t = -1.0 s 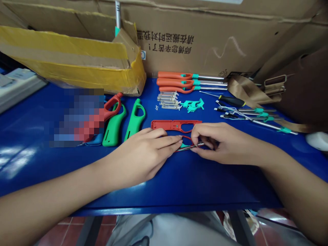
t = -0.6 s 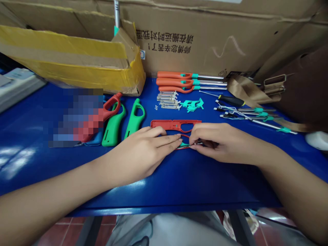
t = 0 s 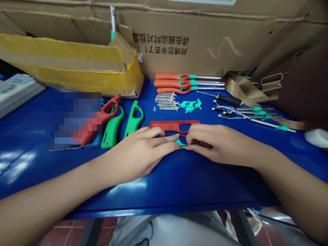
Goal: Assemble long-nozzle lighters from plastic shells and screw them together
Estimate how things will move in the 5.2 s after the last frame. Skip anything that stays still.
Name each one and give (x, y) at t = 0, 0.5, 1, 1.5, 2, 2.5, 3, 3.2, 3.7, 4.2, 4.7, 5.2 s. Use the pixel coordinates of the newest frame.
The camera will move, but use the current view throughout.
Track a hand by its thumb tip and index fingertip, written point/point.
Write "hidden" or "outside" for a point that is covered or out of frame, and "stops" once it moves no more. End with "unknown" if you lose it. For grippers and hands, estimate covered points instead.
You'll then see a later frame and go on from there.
red lighter body with nozzle and teal trigger: (181, 143) (180, 144) (178, 144) (174, 145) (179, 145) (172, 144) (173, 143) (174, 142) (177, 143) stops
small silver lighter valve insert: hidden hidden hidden hidden hidden hidden hidden (171, 109) (174, 132) stops
left hand: (167, 153)/(178, 148) (168, 153)/(176, 148) (169, 152)/(176, 149) (162, 133)/(170, 127) (169, 152)/(180, 143) (160, 121)/(166, 112) (166, 108)/(166, 109) (166, 113)/(165, 113) (168, 137)/(173, 138) (166, 136)/(178, 133) (168, 136)/(176, 134) (167, 136)/(179, 132)
right hand: (190, 147)/(192, 149) (193, 145)/(193, 149) (192, 143)/(193, 146) (193, 143)/(187, 145) (188, 145)/(184, 143) (188, 144)/(189, 146) (189, 144)/(190, 147) (189, 144)/(190, 147) (186, 141)/(186, 139) (185, 135)/(188, 140) (182, 137)/(184, 135) (183, 133)/(183, 138)

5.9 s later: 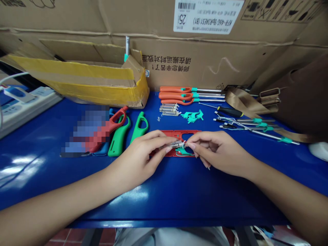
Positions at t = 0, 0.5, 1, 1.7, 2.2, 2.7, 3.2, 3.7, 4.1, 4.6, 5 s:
small silver lighter valve insert: (177, 145) (179, 147) (179, 148) (179, 148) (177, 147) (179, 147) (177, 147) (170, 151) stops
left hand: (171, 148)/(182, 144) (171, 150)/(183, 147) (172, 151)/(183, 148) (174, 152)/(183, 150) (176, 151)/(186, 148) (176, 149)/(184, 146) (172, 149)/(179, 146) (169, 151)/(174, 151) (168, 154)/(173, 153) (166, 153)/(169, 154) (169, 153)/(170, 151)
right hand: (187, 146)/(187, 152) (187, 148)/(188, 154) (187, 148)/(188, 154) (187, 148)/(187, 155) (186, 147)/(188, 153) (187, 146)/(187, 149) (188, 148)/(184, 147) (189, 159)/(177, 148) (192, 160)/(182, 150) (194, 156)/(183, 149) (194, 155)/(183, 147)

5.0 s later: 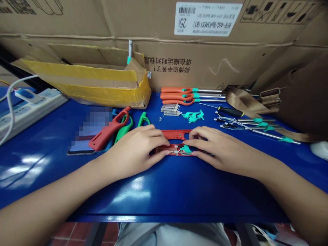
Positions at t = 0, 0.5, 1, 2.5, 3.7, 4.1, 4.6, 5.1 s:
red lighter cover shell: (178, 134) (178, 134) (178, 134) (181, 142) (180, 149) (180, 149) (179, 147) (181, 143)
left hand: (170, 152)/(171, 150) (172, 155)/(179, 152) (170, 157)/(179, 153) (170, 151)/(173, 140) (168, 157)/(170, 148) (168, 157)/(168, 149) (174, 153)/(171, 149) (170, 150)/(165, 151)
right hand: (194, 154)/(184, 146) (206, 148)/(205, 146) (202, 155)/(205, 154) (196, 149)/(189, 133) (195, 157)/(188, 148) (194, 157)/(185, 147) (191, 154)/(186, 150) (196, 145)/(192, 144)

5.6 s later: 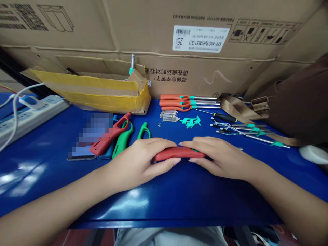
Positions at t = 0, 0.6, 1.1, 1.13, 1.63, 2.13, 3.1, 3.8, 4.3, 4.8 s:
red lighter body with nozzle and teal trigger: (178, 154) (179, 155) (180, 143) (180, 144) (181, 158) (180, 153) (182, 152) (181, 152) (183, 152) (186, 152)
red lighter cover shell: (178, 151) (179, 153) (180, 141) (179, 142) (181, 156) (179, 151) (181, 151) (180, 151) (182, 151) (185, 151)
black and yellow screwdriver: (221, 117) (221, 117) (221, 117) (221, 117) (221, 117) (221, 116) hidden (190, 130) (194, 129) (217, 130)
left hand: (177, 160)/(180, 152) (174, 164)/(172, 156) (168, 160)/(158, 140) (169, 159)/(160, 138) (176, 162)/(174, 158) (172, 160)/(172, 149) (166, 159)/(171, 149) (167, 160)/(172, 151) (169, 158)/(174, 149) (175, 152)/(176, 143)
right hand: (189, 162)/(179, 147) (194, 158)/(196, 159) (196, 147)/(200, 149) (196, 147)/(199, 150) (191, 159)/(198, 164) (222, 114)/(218, 113) unknown

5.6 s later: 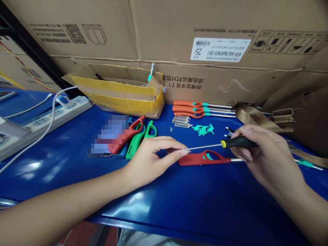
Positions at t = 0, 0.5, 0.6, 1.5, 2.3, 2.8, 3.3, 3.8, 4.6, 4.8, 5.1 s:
red lighter body with nozzle and teal trigger: (200, 160) (200, 160) (200, 160) (200, 160) (200, 160) (200, 160) (200, 160) (201, 160) (205, 177) (204, 174) (203, 173)
red lighter cover shell: (199, 159) (199, 159) (199, 159) (199, 159) (199, 159) (199, 159) (199, 159) (200, 159) (205, 175) (203, 173) (203, 172)
black and yellow screwdriver: (234, 143) (235, 143) (235, 143) (236, 145) (235, 146) (233, 151) (236, 150) (236, 145) (258, 132) (255, 146) (241, 161)
tiny silver screw: (184, 150) (185, 150) (185, 150) (185, 152) (183, 153) (182, 157) (183, 155) (182, 159) (198, 158) (197, 172) (188, 174)
left hand: (188, 153)/(190, 155) (185, 154)/(187, 154) (185, 154)/(187, 154) (184, 156)/(186, 156) (184, 156)/(186, 157) (181, 159)/(183, 162) (184, 157)/(186, 159) (188, 165)/(189, 152) (196, 187)/(190, 166) (194, 193)/(192, 172) (191, 184)/(192, 169)
right hand: (239, 128)/(235, 138) (238, 129)/(237, 137) (237, 129)/(236, 137) (235, 130)/(235, 138) (234, 133)/(233, 141) (226, 138)/(227, 146) (231, 147)/(230, 139) (231, 137)/(234, 134) (260, 123)/(256, 119) (254, 138)/(252, 128) (233, 163)/(235, 147)

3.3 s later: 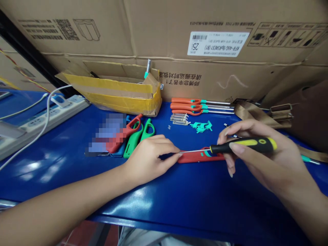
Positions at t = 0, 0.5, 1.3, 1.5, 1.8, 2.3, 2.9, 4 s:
red lighter body with nozzle and teal trigger: (198, 157) (198, 157) (203, 174) (202, 171) stops
red lighter cover shell: (198, 156) (198, 156) (202, 172) (201, 170) stops
black and yellow screwdriver: (232, 146) (233, 141) (255, 128) (252, 141) (239, 156) (234, 160) (233, 160) (227, 159)
tiny silver screw: (181, 152) (179, 156) (195, 155) (194, 169) (185, 171) (184, 172) (184, 172) hidden
left hand: (181, 154)/(184, 157) (186, 162)/(187, 150) (193, 184)/(188, 164) (192, 189)/(190, 169) (189, 181)/(190, 166) stops
right hand: (228, 143)/(227, 135) (228, 134)/(231, 130) (257, 118)/(253, 115) (250, 133)/(249, 124) (230, 160)/(232, 143) (226, 166)/(226, 146) (224, 167)/(226, 146) (213, 170)/(234, 138)

